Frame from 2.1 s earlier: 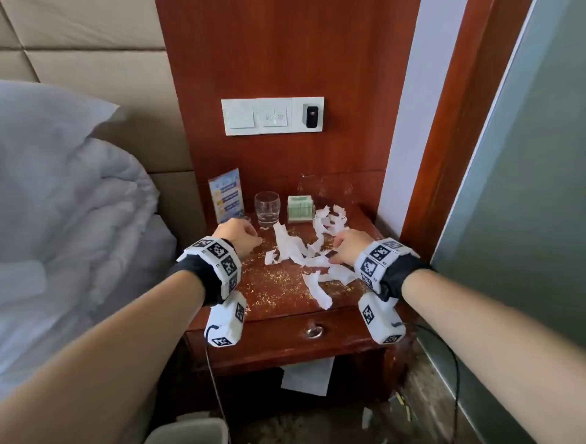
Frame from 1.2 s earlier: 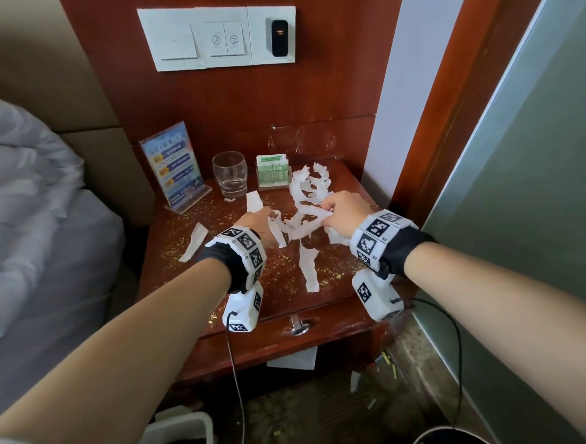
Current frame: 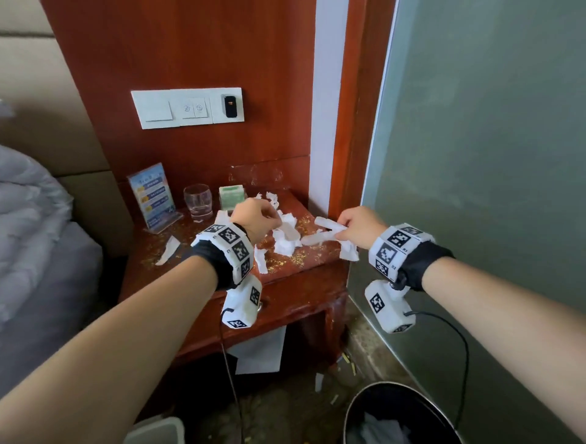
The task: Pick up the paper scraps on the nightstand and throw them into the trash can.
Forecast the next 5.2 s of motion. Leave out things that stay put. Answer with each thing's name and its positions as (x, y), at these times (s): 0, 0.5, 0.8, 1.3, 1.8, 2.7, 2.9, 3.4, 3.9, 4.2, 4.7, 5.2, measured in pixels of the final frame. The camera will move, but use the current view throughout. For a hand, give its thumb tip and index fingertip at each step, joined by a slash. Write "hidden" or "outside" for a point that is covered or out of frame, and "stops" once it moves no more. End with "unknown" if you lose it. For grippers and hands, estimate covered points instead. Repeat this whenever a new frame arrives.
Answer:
long white paper scrap: (330, 234) (440, 357) (452, 406) hidden hidden hidden hidden hidden hidden hidden hidden hidden
small white paper scrap: (286, 225) (399, 342) (405, 391) hidden hidden hidden hidden hidden hidden hidden hidden hidden
short white paper strip: (168, 250) (168, 250) (168, 250) (168, 250) (168, 250) (179, 249) (197, 237) hidden hidden hidden (247, 228) (368, 290)
crumpled white paper scrap: (285, 244) (285, 244) (285, 244) (285, 244) (285, 244) (278, 242) (265, 235) (258, 238) (260, 236) (266, 230) (297, 229) (411, 307)
large white paper scrap: (223, 217) (223, 217) (223, 217) (223, 217) (223, 217) (223, 217) (223, 217) (224, 230) (222, 246) (219, 244) (216, 240) (213, 236)
left hand: (280, 218)/(279, 221) (389, 328)/(388, 327) (399, 375)/(399, 376) (394, 349)/(388, 346) (270, 250)/(265, 253) (178, 257)/(173, 242) (185, 245)/(191, 230) (210, 243)/(221, 232) (209, 239)/(214, 240) (204, 227)/(207, 228) (234, 230)/(240, 230) (351, 285)/(353, 284)
right hand: (335, 234)/(335, 231) (439, 351)/(437, 349) (447, 397)/(449, 390) (427, 359)/(434, 358) (316, 263)/(319, 253) (276, 228)/(272, 230) (265, 223)/(255, 217) (261, 225)/(251, 227) (264, 223)/(256, 227) (267, 214)/(258, 216) (307, 217)/(295, 217) (427, 292)/(411, 288)

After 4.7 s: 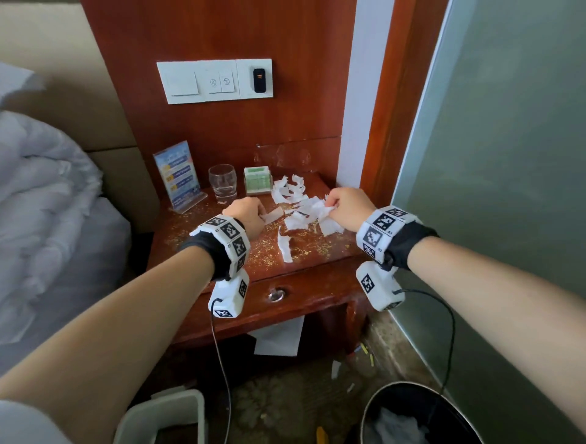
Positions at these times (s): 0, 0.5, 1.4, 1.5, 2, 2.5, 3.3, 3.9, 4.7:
short white paper strip: (273, 215) (404, 294) outside hidden hidden hidden hidden hidden hidden
crumpled white paper scrap: (326, 220) (452, 316) outside hidden hidden hidden hidden hidden hidden
large white paper scrap: (239, 224) (236, 219) (236, 219) (236, 219) (236, 219) (236, 219) (254, 227) (248, 235) (311, 255)
narrow white paper strip: (284, 246) (284, 246) (284, 246) (284, 246) (284, 246) (284, 246) (255, 237) (238, 242) (301, 275)
torn white paper scrap: (296, 222) (296, 222) (296, 222) (296, 222) (296, 222) (296, 222) (296, 216) (293, 217) (357, 262)
left hand: (259, 216)/(265, 216) (383, 286)/(385, 284) (425, 398)/(427, 388) (412, 372)/(416, 365) (311, 257)/(304, 251) (278, 233)/(264, 232) (247, 221)/(248, 222) (239, 224)/(237, 223) (300, 241)/(302, 239)
right hand: (337, 206)/(324, 206) (471, 301)/(452, 294) (482, 420)/(462, 408) (473, 398)/(458, 388) (353, 265)/(351, 263) (297, 220)/(297, 212) (301, 209)/(301, 212) (301, 209)/(299, 211) (372, 249)/(368, 253)

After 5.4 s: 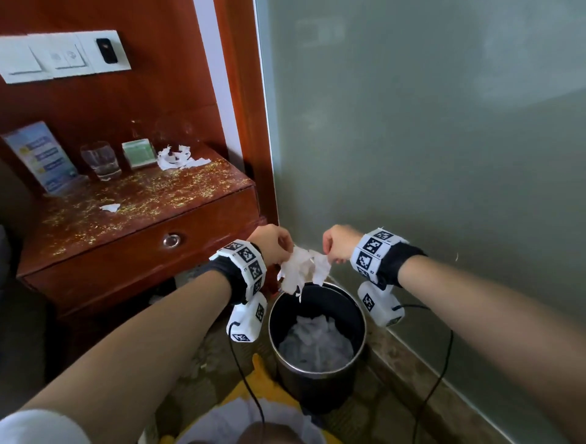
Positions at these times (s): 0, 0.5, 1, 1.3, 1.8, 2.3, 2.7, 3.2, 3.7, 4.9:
large white paper scrap: (295, 270) (293, 324) hidden hidden hidden hidden hidden hidden hidden hidden
torn white paper scrap: (320, 267) (346, 297) hidden hidden hidden hidden hidden hidden hidden hidden
bunch of white paper scraps: (176, 158) (176, 158) (176, 158) (176, 158) (176, 158) (170, 158) (174, 159) (172, 165) (188, 136) (327, 312)
tiny white paper scrap: (110, 208) (110, 208) (110, 208) (110, 208) (110, 208) (110, 192) (103, 185) (102, 182) (127, 165) (294, 289)
left hand: (286, 254)/(289, 251) (295, 264)/(299, 262) (239, 218)/(239, 219) (167, 205)/(166, 205) (108, 207)/(112, 198) (104, 191)/(111, 190) (99, 187)/(102, 184) (99, 184)/(100, 180) (122, 165)/(125, 164) (291, 283)/(292, 281)
right hand: (331, 259)/(325, 255) (333, 270)/(332, 269) (279, 222)/(281, 222) (218, 200)/(222, 201) (168, 171)/(173, 170) (166, 163)/(167, 144) (163, 167)/(161, 154) (167, 148)/(169, 149) (183, 123)/(179, 126) (319, 290)/(318, 287)

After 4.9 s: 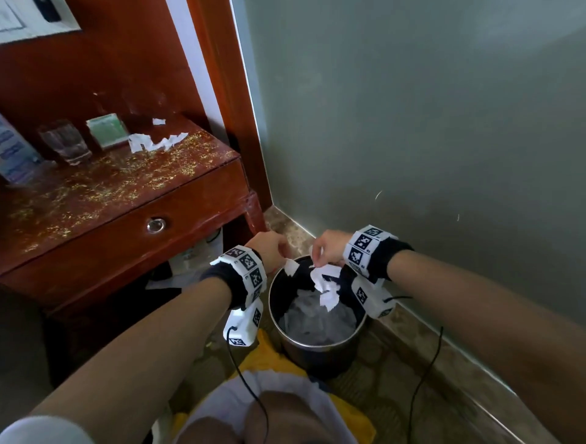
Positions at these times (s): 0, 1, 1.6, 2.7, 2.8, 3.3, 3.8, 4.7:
twisted white paper strip: (152, 143) (152, 143) (151, 142) (159, 151) (160, 152) (157, 150) (152, 146) (153, 145)
small torn white paper piece: (158, 121) (158, 121) (158, 121) (157, 125) (158, 129) (171, 132) (181, 126) (204, 137)
left hand: (288, 260)/(289, 257) (159, 170)/(158, 167) (137, 143)/(132, 139) (150, 147)/(153, 140) (150, 147)/(153, 140) (143, 143)/(151, 143) (137, 136)/(143, 140) (139, 141)/(146, 139)
right hand: (318, 265)/(316, 261) (196, 152)/(198, 151) (168, 136)/(174, 126) (156, 120)/(156, 120) (157, 122)/(154, 120) (168, 125)/(168, 126) (181, 119)/(179, 120) (204, 129)/(202, 132)

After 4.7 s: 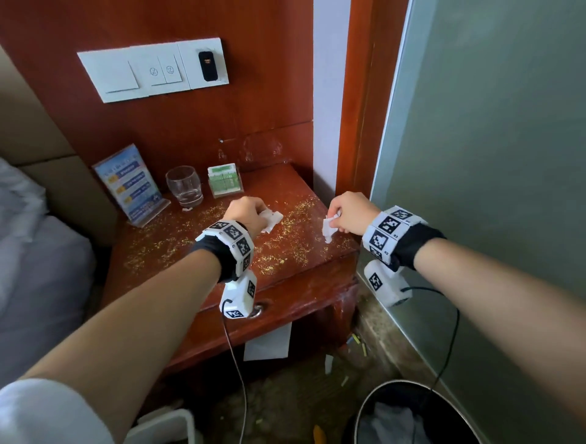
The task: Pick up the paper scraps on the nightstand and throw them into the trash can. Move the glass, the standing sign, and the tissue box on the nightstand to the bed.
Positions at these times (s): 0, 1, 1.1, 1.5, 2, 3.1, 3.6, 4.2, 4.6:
clear drinking glass: (185, 187) (185, 187) (185, 187) (185, 187) (185, 187) (185, 186) (188, 188) (179, 189) (166, 186)
blue standing sign: (130, 185) (130, 185) (130, 185) (130, 185) (130, 185) (130, 185) (133, 186) (130, 179) (114, 187)
twisted white paper strip: (271, 220) (434, 406) (436, 422) outside hidden hidden hidden hidden hidden
small torn white paper piece: (330, 228) (479, 428) (478, 432) outside hidden hidden hidden hidden hidden
left hand: (261, 219)/(267, 215) (429, 417)/(431, 395) (432, 424)/(436, 409) (428, 432)/(422, 411) (346, 337)/(345, 333) (121, 203)/(104, 199) (128, 203)/(123, 199) (111, 193)/(117, 196) (94, 204)/(101, 207)
right hand: (333, 219)/(329, 221) (482, 418)/(473, 404) (482, 424)/(471, 409) (474, 436)/(460, 423) (387, 341)/(387, 342) (177, 188)/(189, 164) (171, 193)/(185, 162) (163, 193)/(174, 152) (146, 193)/(159, 145)

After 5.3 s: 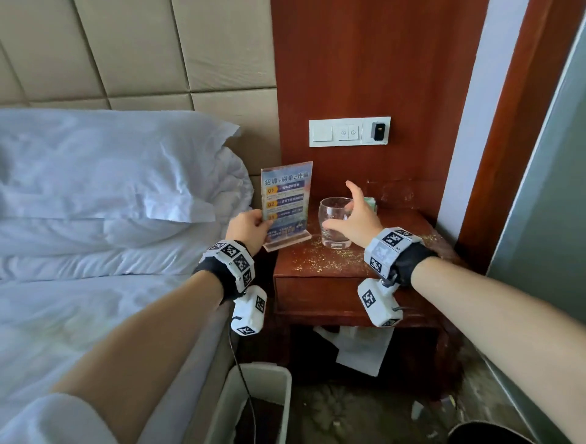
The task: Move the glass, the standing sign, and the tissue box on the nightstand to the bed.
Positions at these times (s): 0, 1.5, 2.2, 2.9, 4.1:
clear drinking glass: (336, 222) (49, 323) (53, 323) (53, 323) hidden
blue standing sign: (287, 205) outside outside outside hidden
left hand: (269, 218)/(271, 220) outside outside (266, 238)/(263, 245) (333, 220)/(331, 216)
right hand: (323, 222)/(346, 183) (25, 338)/(75, 271) (47, 297)/(94, 248) (331, 262)/(340, 256) (369, 214)/(372, 207)

